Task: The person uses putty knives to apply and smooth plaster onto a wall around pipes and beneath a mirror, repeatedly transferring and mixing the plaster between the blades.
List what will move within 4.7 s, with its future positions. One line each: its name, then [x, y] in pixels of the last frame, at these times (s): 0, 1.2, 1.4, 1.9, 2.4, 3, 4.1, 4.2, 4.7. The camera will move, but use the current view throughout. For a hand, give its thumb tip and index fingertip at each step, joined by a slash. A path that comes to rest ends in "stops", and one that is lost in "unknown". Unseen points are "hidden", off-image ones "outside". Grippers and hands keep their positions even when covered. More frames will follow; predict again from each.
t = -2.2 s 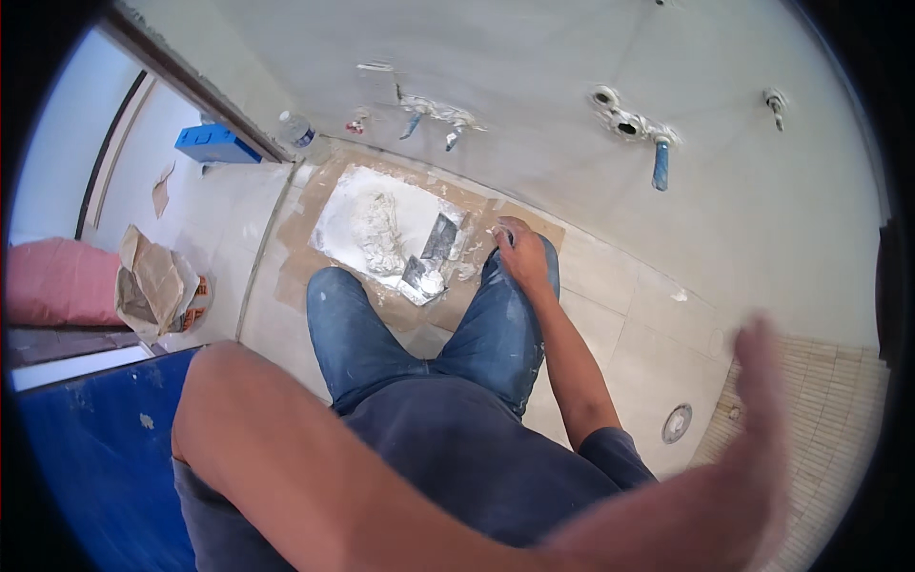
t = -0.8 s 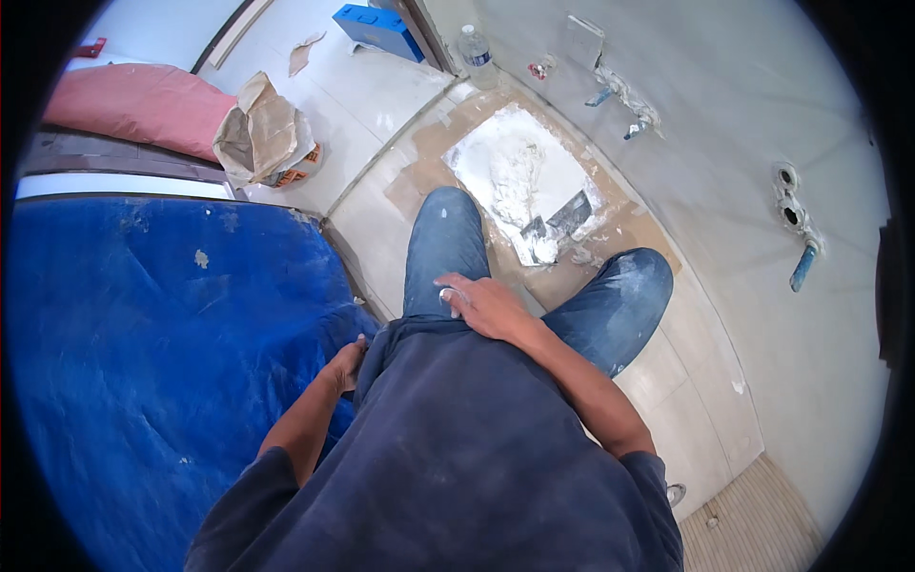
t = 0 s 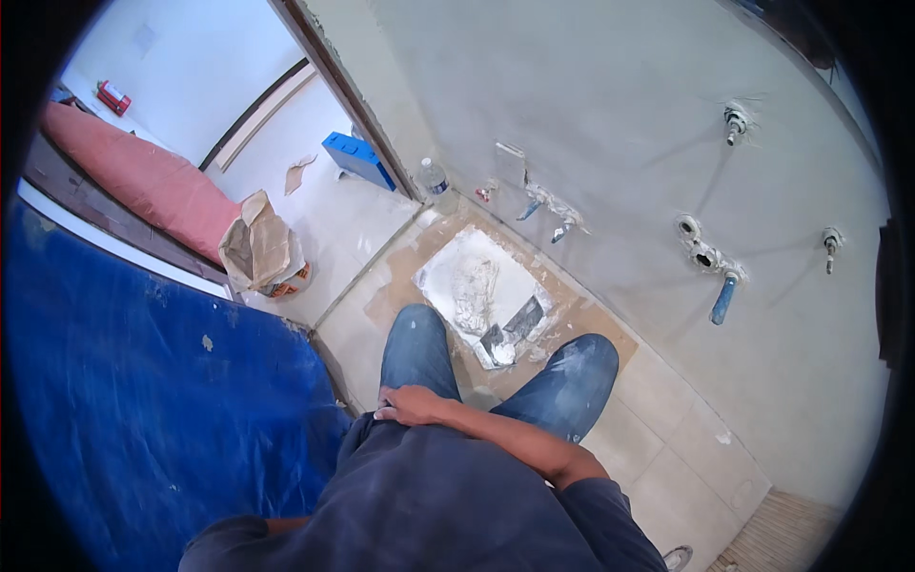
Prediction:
left hand: [356, 426]/[372, 438] [355, 425]/[371, 436] [354, 429]/[370, 439] [339, 435]/[353, 438] [339, 445]/[356, 438] [377, 394]/[392, 375] [336, 396]/[336, 381] [351, 374]/[351, 360] [404, 377]/[414, 398]
right hand: [379, 411]/[388, 400] [383, 374]/[396, 402] [415, 354]/[427, 384] [476, 366]/[474, 395] [462, 380]/[474, 396] [479, 375]/[473, 410] [374, 357]/[383, 354] [424, 330]/[427, 327] [540, 339]/[539, 344]

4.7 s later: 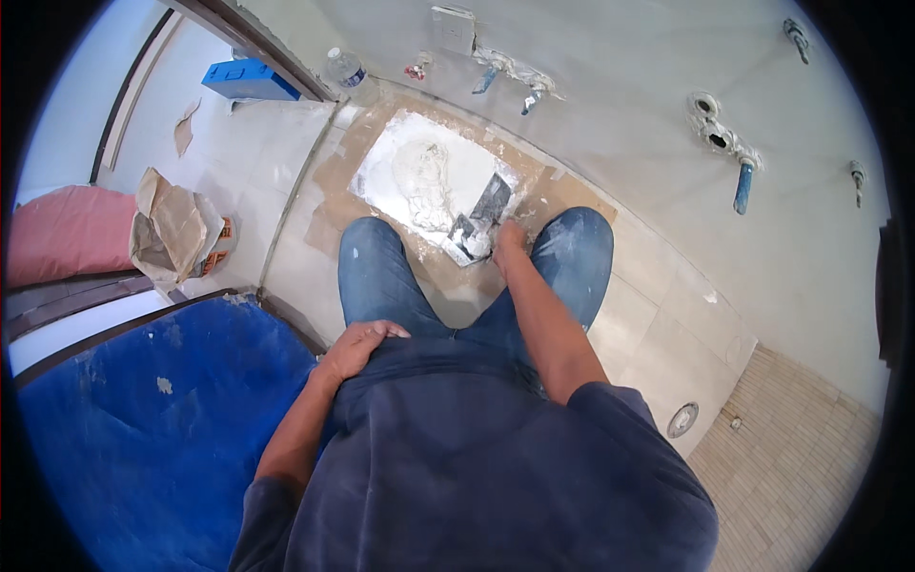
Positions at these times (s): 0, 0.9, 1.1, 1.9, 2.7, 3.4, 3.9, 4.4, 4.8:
metal putty knife with plaster lump: [470, 239] [470, 239] [470, 239] [456, 224] [466, 183] [435, 180] [455, 198] [437, 157] [446, 205]
wide metal putty knife: [495, 202] [495, 202] [495, 205] [517, 177] [541, 199] [552, 212] [479, 224] [484, 259] [548, 263]
left hand: [386, 318]/[403, 334] [439, 266]/[436, 261] [460, 261]/[457, 262] [442, 237]/[442, 227] [413, 166]/[430, 151] [398, 159]/[407, 148] [452, 152]/[444, 153] [416, 128]/[418, 128] [411, 197]/[409, 176]
right hand: [508, 216]/[506, 221] [506, 234]/[508, 235] [518, 223]/[518, 226] [528, 183]/[528, 183] [537, 179]/[519, 166] [539, 194]/[535, 166] [476, 190]/[470, 178] [500, 212]/[475, 208] [550, 231]/[525, 184]

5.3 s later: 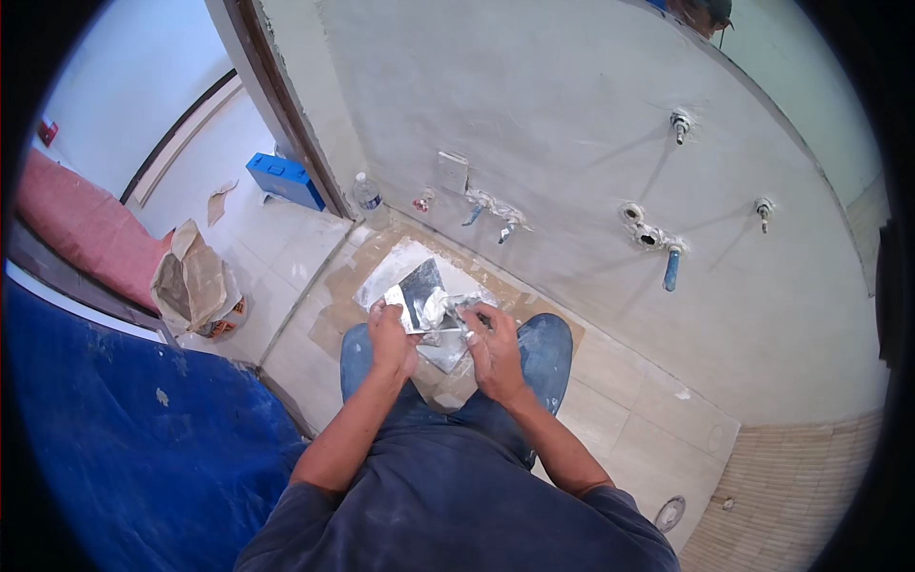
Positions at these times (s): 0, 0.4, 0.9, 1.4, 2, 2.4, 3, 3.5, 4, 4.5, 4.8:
metal putty knife with plaster lump: [422, 300] [419, 294] [439, 318] [428, 310] [432, 309] [432, 289] [440, 315] [381, 298] [361, 329] [368, 330] [369, 330]
wide metal putty knife: [460, 309] [459, 301] [509, 298] [491, 323] [483, 328] [473, 309] [484, 305] [540, 299] [713, 164] [703, 85] [702, 85]
left hand: [397, 301]/[397, 286] [396, 298]/[387, 281] [415, 297]/[427, 282] [409, 290]/[419, 275] [412, 290]/[421, 277] [406, 292]/[399, 275] [424, 291]/[439, 281] [364, 289]/[378, 277] [345, 320]/[354, 315] stops
right hand: [473, 331]/[465, 307] [483, 308]/[466, 286] [527, 272]/[493, 277] [519, 318]/[504, 311] [497, 357]/[479, 340] [482, 322]/[471, 299] [508, 343]/[482, 327] [563, 298]/[540, 293] [716, 200]/[729, 162] [694, 100]/[695, 65] [696, 105]/[687, 62]

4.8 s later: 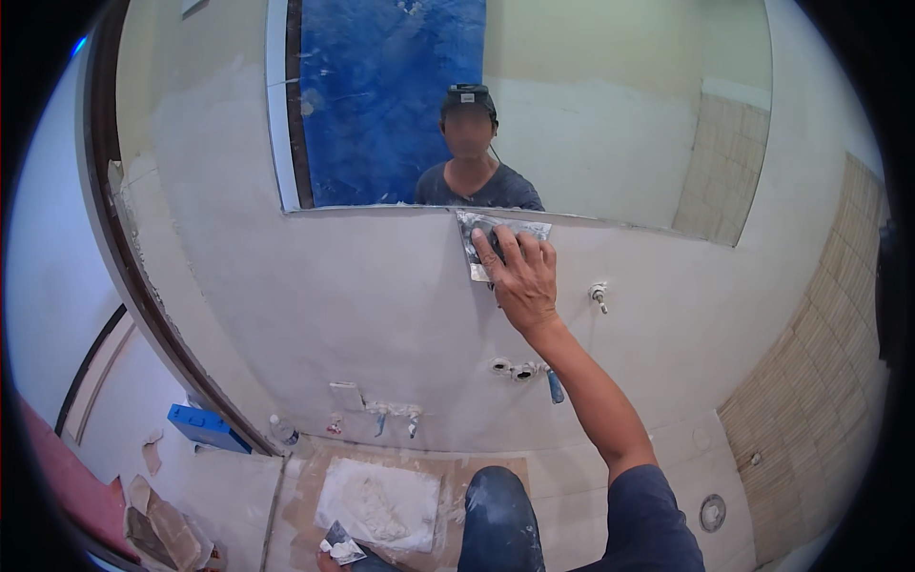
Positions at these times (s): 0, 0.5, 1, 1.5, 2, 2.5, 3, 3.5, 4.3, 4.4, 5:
wide metal putty knife: [500, 240] [501, 238] [505, 249] [495, 262] [521, 238] [529, 240] [529, 272] [530, 287] [557, 254] stops
right hand: [502, 259]/[481, 231] [502, 255]/[479, 224] [507, 267]/[480, 238] [506, 277]/[474, 249] [522, 254]/[499, 225] [531, 257]/[510, 227] [534, 281]/[512, 255] [537, 294]/[518, 267] [556, 269]/[536, 239] [561, 259]/[542, 229] [561, 264]/[541, 233]

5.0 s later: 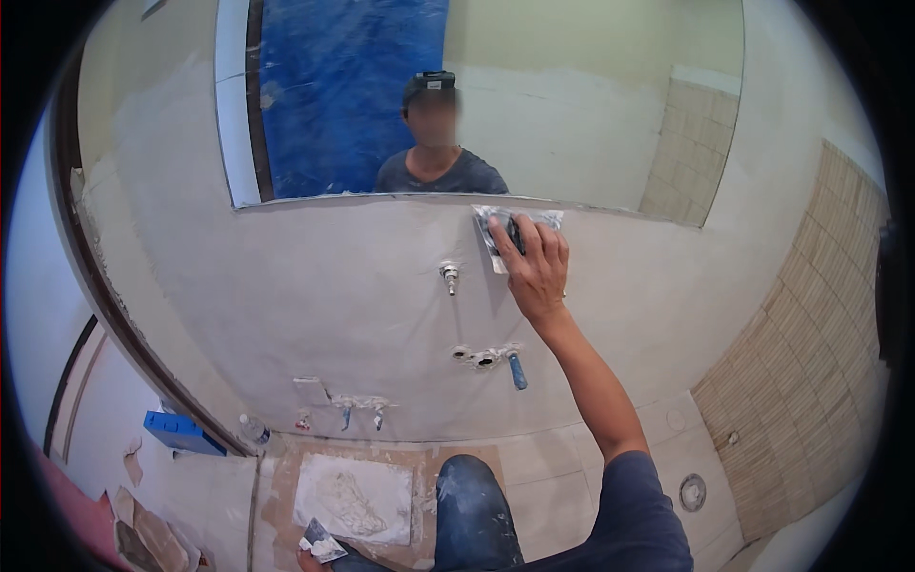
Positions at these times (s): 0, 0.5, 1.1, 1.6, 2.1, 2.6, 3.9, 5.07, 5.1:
metal putty knife with plaster lump: [322, 542] [321, 542] [322, 541] [323, 542] [322, 542] [321, 543] [348, 501] [350, 495] [341, 491]
wide metal putty knife: [515, 232] [497, 269] [510, 268] [497, 274] [552, 226] [549, 253] [435, 418] [424, 490] [427, 477]
left hand: [301, 538]/[303, 533] [302, 539]/[305, 534] [302, 538]/[306, 532] [303, 538]/[306, 532] [301, 539]/[304, 533] [302, 539]/[305, 533] [322, 505]/[323, 490] [327, 490]/[338, 483] [317, 490]/[328, 481]
right hand: [517, 248]/[494, 217] [500, 279]/[477, 253] [515, 275]/[494, 248] [500, 284]/[471, 259] [556, 244]/[530, 210] [555, 271]/[534, 237] [444, 423]/[430, 397] [438, 490]/[407, 492] [436, 485]/[408, 479]

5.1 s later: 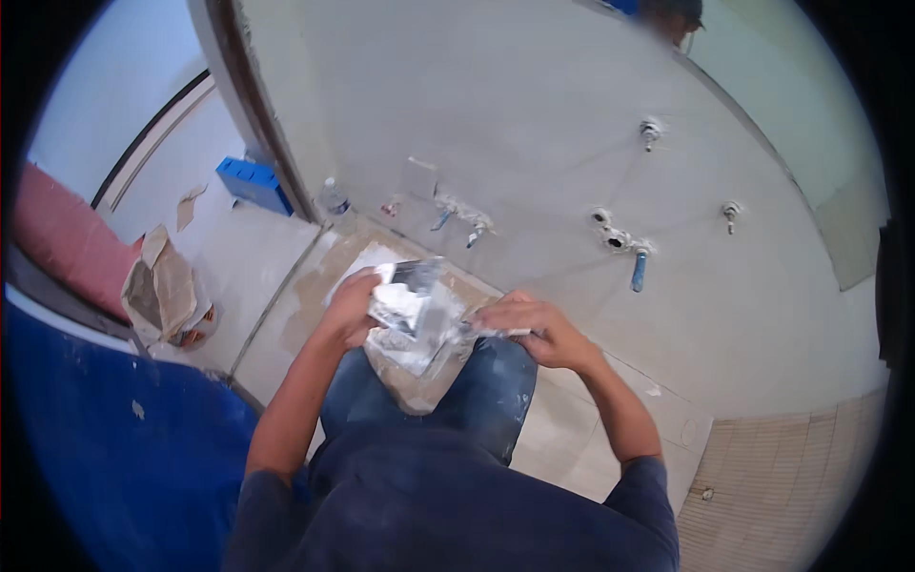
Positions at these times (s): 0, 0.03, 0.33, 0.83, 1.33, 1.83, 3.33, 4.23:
metal putty knife with plaster lump: [405, 297] [397, 290] [354, 317] [352, 336] stops
wide metal putty knife: [493, 330] [505, 318] [597, 285] [772, 195] [748, 201] [765, 191] [760, 205] [702, 137]
left hand: [384, 282]/[399, 280] [374, 278]/[389, 274] [341, 308]/[353, 307] [334, 322]/[345, 321] [339, 331]/[348, 331] [336, 324]/[345, 322] stops
right hand: [505, 339]/[476, 323] [507, 332]/[485, 310] [614, 291]/[611, 267] [762, 210]/[770, 179] [740, 219]/[742, 185] [755, 207]/[764, 174] [756, 198]/[768, 206] [682, 135]/[720, 138]

